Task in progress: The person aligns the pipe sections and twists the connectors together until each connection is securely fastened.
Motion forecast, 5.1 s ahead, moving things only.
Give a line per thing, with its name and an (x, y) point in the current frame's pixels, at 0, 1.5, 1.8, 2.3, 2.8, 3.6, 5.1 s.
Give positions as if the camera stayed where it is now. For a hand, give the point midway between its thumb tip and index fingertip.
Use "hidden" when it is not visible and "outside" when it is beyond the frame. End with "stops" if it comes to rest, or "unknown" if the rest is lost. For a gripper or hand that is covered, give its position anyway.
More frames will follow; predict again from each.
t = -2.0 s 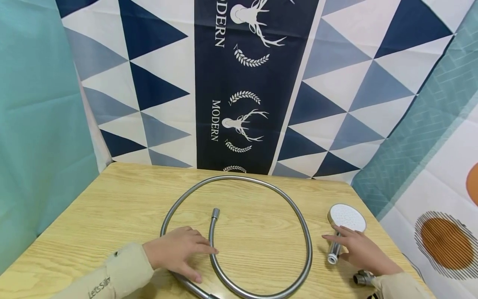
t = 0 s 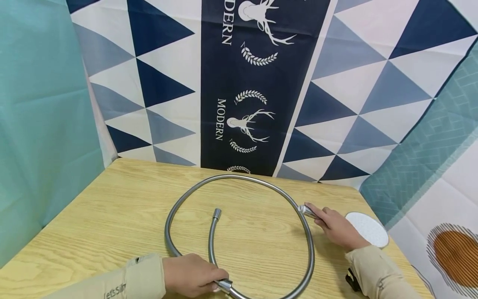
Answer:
chrome handheld shower head: (350, 225) (334, 259) (334, 261) (334, 261) (337, 260) stops
left hand: (228, 288) (252, 242) (256, 243) (253, 245) (257, 240) (262, 237) (263, 241)
right hand: (315, 210) (279, 249) (278, 249) (276, 247) (279, 245) (281, 244) (282, 243)

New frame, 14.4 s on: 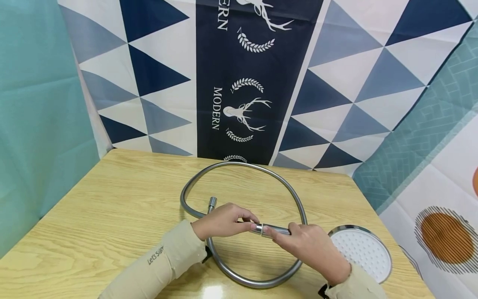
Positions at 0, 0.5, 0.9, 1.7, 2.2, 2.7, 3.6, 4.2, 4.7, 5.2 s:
gray flexible shower hose: (288, 185) (287, 184) (288, 185) (287, 184) (287, 185) (284, 183) (275, 178) (275, 178) (279, 181) (281, 183)
chrome handheld shower head: (334, 245) (333, 245) (333, 245) (331, 245) (330, 244) (313, 220) (278, 191) (281, 183) (302, 194) (311, 200)
left hand: (266, 227) (265, 227) (264, 227) (264, 228) (264, 229) (253, 212) (231, 201) (219, 194) (213, 195) (209, 199)
right hand: (280, 233) (278, 233) (277, 234) (275, 234) (274, 232) (263, 215) (247, 194) (254, 186) (274, 190) (285, 195)

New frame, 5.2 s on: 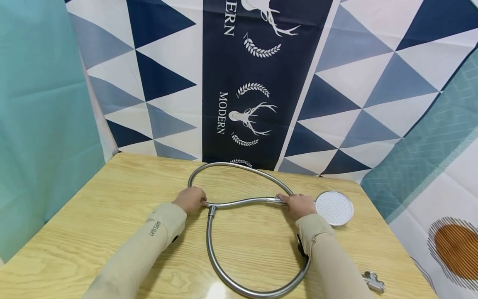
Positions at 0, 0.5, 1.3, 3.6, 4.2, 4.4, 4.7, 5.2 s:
gray flexible shower hose: (286, 189) (285, 187) (287, 189) (293, 198) stops
chrome handheld shower head: (317, 206) (309, 197) (310, 198) (318, 208) stops
small metal angle valve: (373, 282) (373, 282) (373, 282) (368, 276) (357, 264) (353, 261) (348, 257) (331, 245)
left hand: (213, 204) (213, 209) (209, 230) (227, 189) (238, 203) (243, 208) (253, 218) (256, 229)
right hand: (290, 200) (288, 204) (290, 205) (372, 276) (363, 265) (356, 262) (351, 260) (333, 246)

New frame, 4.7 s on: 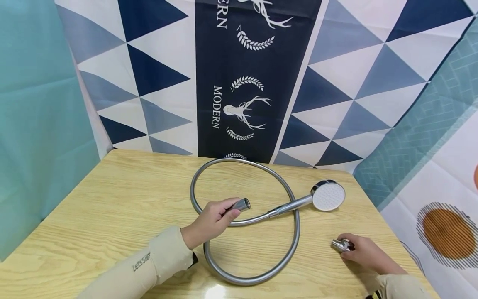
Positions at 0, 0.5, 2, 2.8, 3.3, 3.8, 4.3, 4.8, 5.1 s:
small metal angle valve: (344, 245) (327, 233) (284, 238) (285, 232) (286, 226) (287, 225) (287, 226) (285, 224) (283, 224)
left hand: (250, 210) (254, 220) (262, 238) (265, 231) (267, 227) (271, 226) stops
right hand: (346, 248) (329, 235) (286, 238) (284, 230) (287, 225) stops

